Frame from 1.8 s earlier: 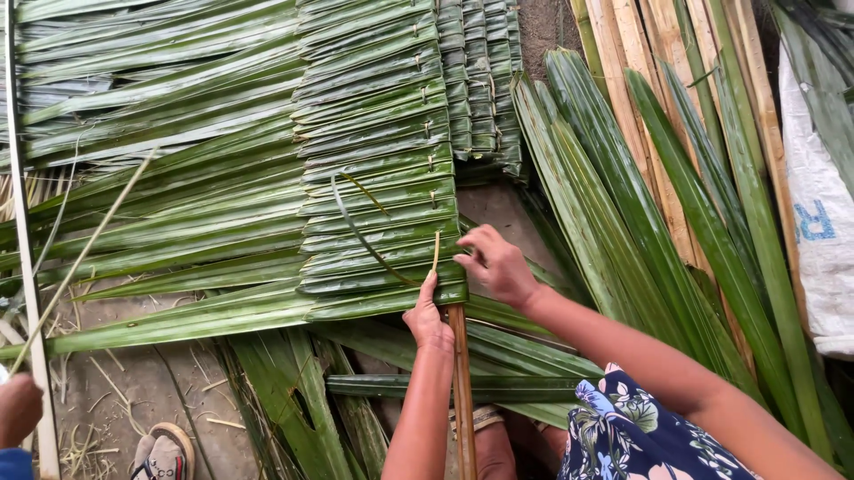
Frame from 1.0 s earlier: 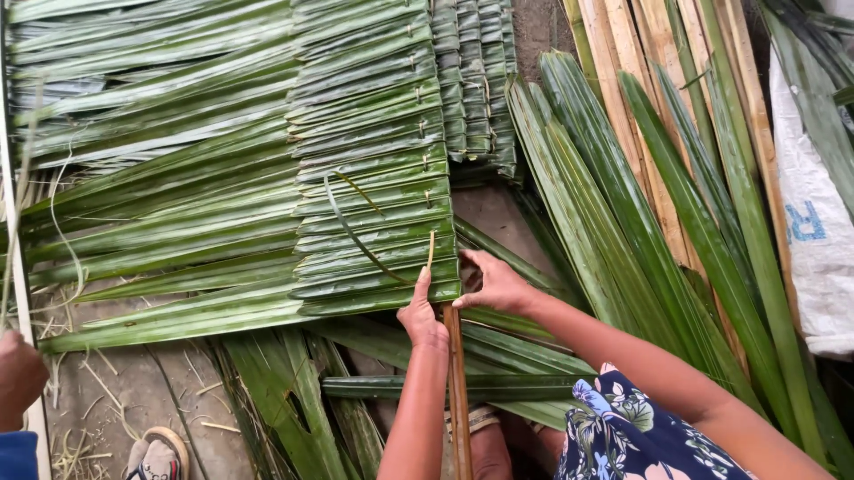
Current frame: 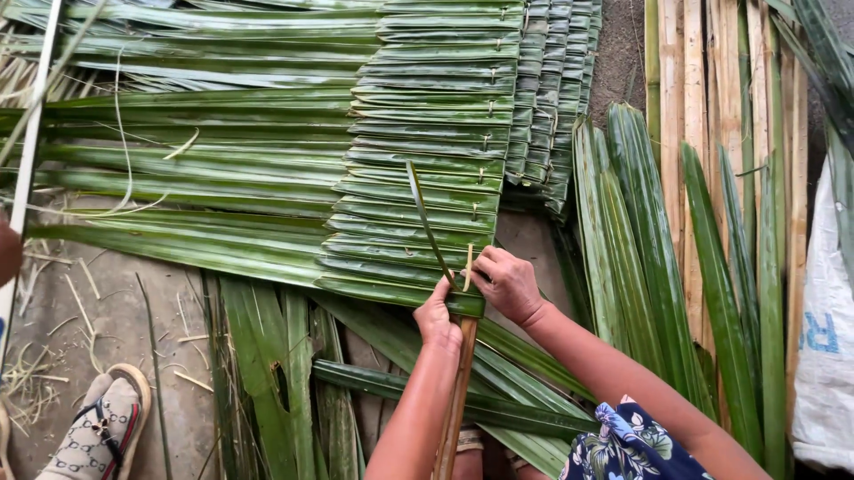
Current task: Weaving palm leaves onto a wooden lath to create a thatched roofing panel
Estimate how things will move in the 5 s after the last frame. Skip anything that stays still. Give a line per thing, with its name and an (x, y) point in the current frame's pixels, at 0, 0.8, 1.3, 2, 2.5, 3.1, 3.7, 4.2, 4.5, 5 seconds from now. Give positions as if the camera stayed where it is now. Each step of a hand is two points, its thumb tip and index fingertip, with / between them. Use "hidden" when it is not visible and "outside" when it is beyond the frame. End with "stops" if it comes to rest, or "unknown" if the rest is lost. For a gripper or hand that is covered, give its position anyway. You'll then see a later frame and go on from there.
thin stitching strip: (443, 267) (427, 261) (423, 264) (426, 267) (430, 259) (461, 227) (465, 314) (471, 382) (469, 376) (455, 390)
right hand: (466, 269)/(477, 274) (463, 259)/(467, 261) (462, 257)/(464, 256) (459, 263)/(465, 268) (414, 210)/(417, 202) (418, 184)/(420, 189) (473, 248)/(474, 247) (472, 255)/(474, 259) stops

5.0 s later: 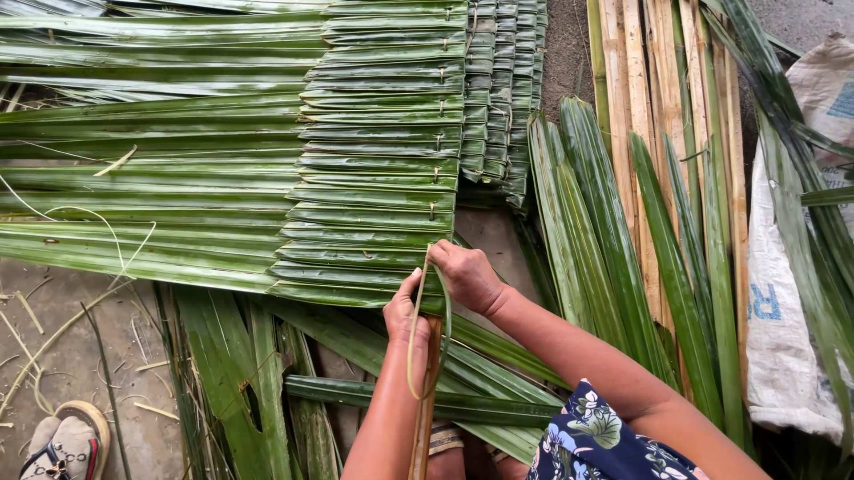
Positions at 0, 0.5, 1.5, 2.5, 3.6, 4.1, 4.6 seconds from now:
thin stitching strip: (420, 393) (411, 325) (400, 315) (376, 312) (382, 320) (407, 300) (427, 280)
palm thatch panel on wooden lath: (371, 163) (371, 157) (374, 150) (378, 154) (386, 153) (377, 156) (369, 145)
right hand: (430, 259)/(433, 264) (430, 256)/(435, 258) (426, 272)/(424, 271) (433, 268)/(436, 275) (421, 285)/(421, 290) (440, 281)/(451, 280) (431, 303)/(424, 303)

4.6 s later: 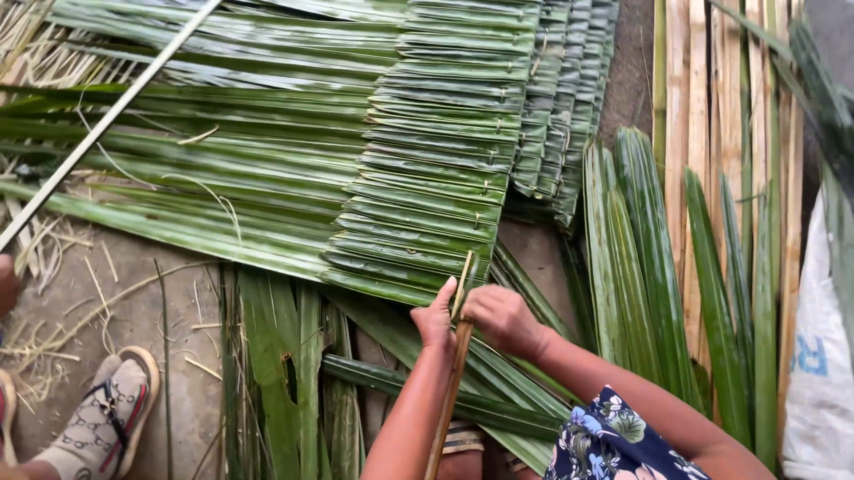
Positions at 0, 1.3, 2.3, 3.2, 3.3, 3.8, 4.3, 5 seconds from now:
thin stitching strip: (460, 291) (427, 237) (439, 250) (480, 297) (483, 299) (490, 348) stops
palm thatch panel on wooden lath: (427, 153) (415, 152) (418, 154) (461, 134) (461, 137) (526, 130) stops
left hand: (453, 282)/(441, 287) (432, 261)/(422, 273) (430, 267)/(422, 276) (427, 306)/(455, 270) (428, 305)/(453, 269) (398, 327)/(421, 332) (378, 406)/(393, 375) (713, 447)/(706, 411)
right hand: (467, 311)/(460, 310) (408, 258)/(411, 252) (437, 230)/(434, 237) (430, 308)/(452, 269) (430, 305)/(446, 270) (580, 301)/(586, 278) (641, 362)/(682, 344) (648, 367)/(661, 356)

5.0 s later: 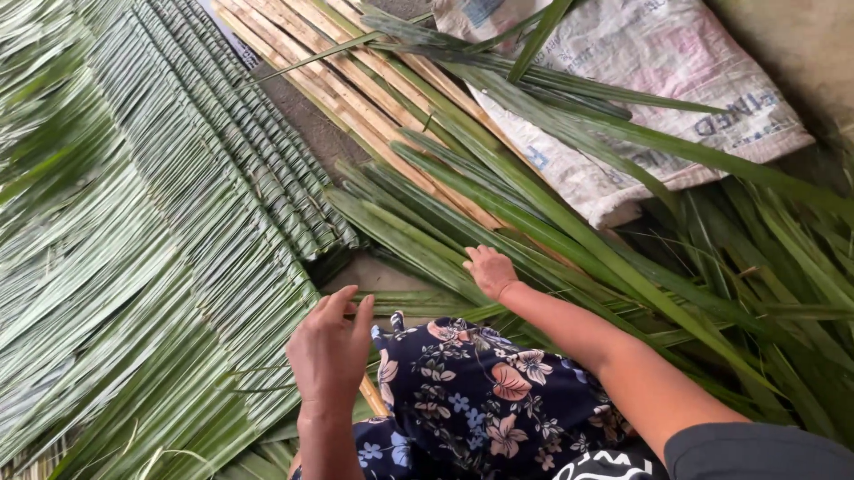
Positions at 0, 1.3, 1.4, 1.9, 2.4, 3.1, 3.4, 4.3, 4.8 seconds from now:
long green palm leaf: (500, 260) (424, 230) (405, 245) (455, 286) (441, 296) (453, 288) (456, 294) (455, 303) (492, 280)
long green palm leaf: hidden hidden hidden (513, 221) (513, 221) (500, 207) (538, 189) (546, 217) (503, 220)
left hand: (367, 302)/(353, 289) (316, 250)/(305, 246) (286, 242)/(291, 239) (328, 262)/(322, 277) (334, 265)/(335, 280) (327, 262)/(327, 274) (325, 263)/(326, 273) (324, 263)/(323, 275) (375, 232)/(343, 238)
right hand: (466, 264)/(466, 249) (449, 229)/(447, 220) (441, 241)/(434, 234) (438, 227)/(441, 219) (435, 224)/(436, 207) (450, 182)/(451, 173) (460, 173)/(457, 166) (472, 203)/(472, 195) (465, 219)/(468, 211)

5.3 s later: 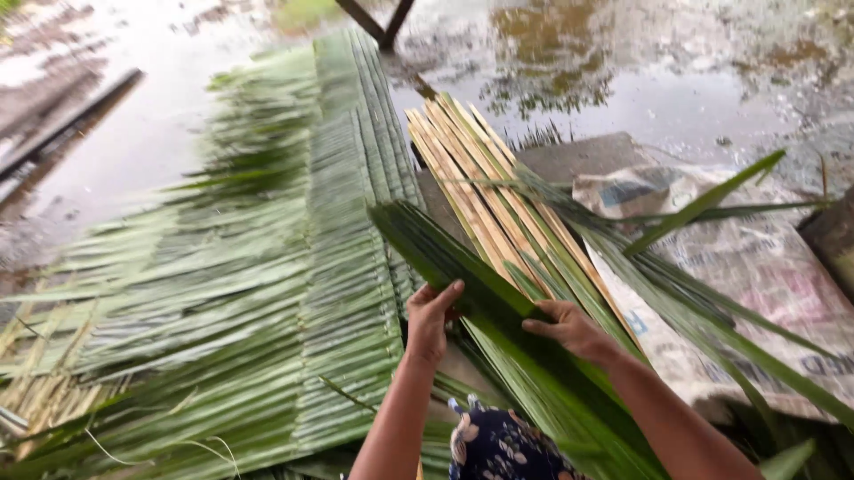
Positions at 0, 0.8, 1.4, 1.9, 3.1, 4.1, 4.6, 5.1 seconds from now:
long green palm leaf: (520, 349) (503, 336) (503, 345) (504, 348) (507, 351) (433, 320) (504, 400) (482, 411)
long green palm leaf: (540, 327) (521, 316) (522, 319) (523, 321) (524, 325) (435, 280) (509, 385) (488, 401)
left hand: (461, 283)/(452, 278) (456, 286)/(452, 278) (457, 290)/(452, 282) (461, 293)/(456, 285) (466, 292)/(456, 283) (362, 301)/(336, 293) outside (381, 451)/(368, 462)
right hand: (523, 324)/(529, 323) (520, 321)/(515, 315) (513, 327)/(506, 318) (513, 331)/(509, 329) (503, 327)/(510, 313) (472, 323)/(485, 310) (445, 437)/(439, 425) (440, 421)/(441, 414)

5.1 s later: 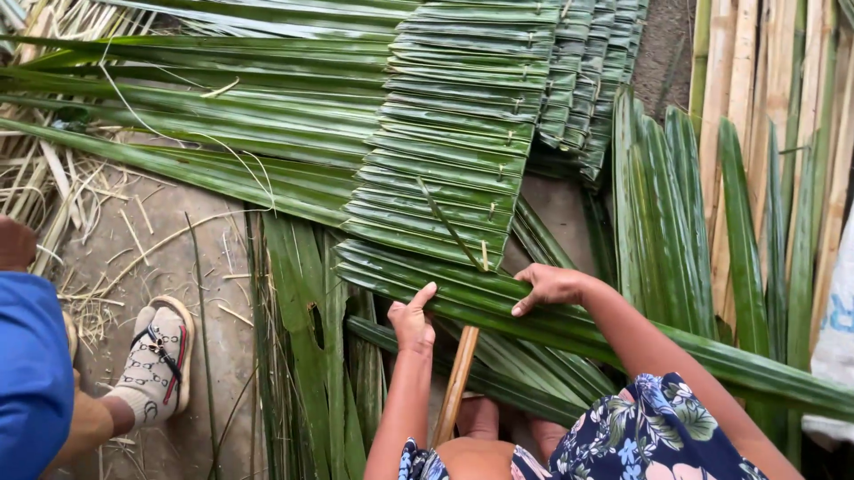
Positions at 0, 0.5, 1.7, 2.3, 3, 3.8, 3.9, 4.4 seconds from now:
long green palm leaf: (560, 331) (562, 333) (555, 330) (560, 333) (561, 335) (558, 335) (558, 335) (581, 338)
long green palm leaf: (567, 313) (569, 317) (560, 312) (567, 316) (568, 317) (566, 318) (565, 319) (591, 320)
left hand: (431, 291)/(413, 290) (437, 286)/(427, 286) (462, 286)/(449, 284) stops
right hand: (512, 321)/(515, 307) (493, 304)/(498, 295) (502, 307)/(502, 298) (499, 306)/(501, 299) (499, 308)/(501, 301) (497, 304)/(502, 296) (502, 302)/(510, 274) (510, 310)/(524, 298)

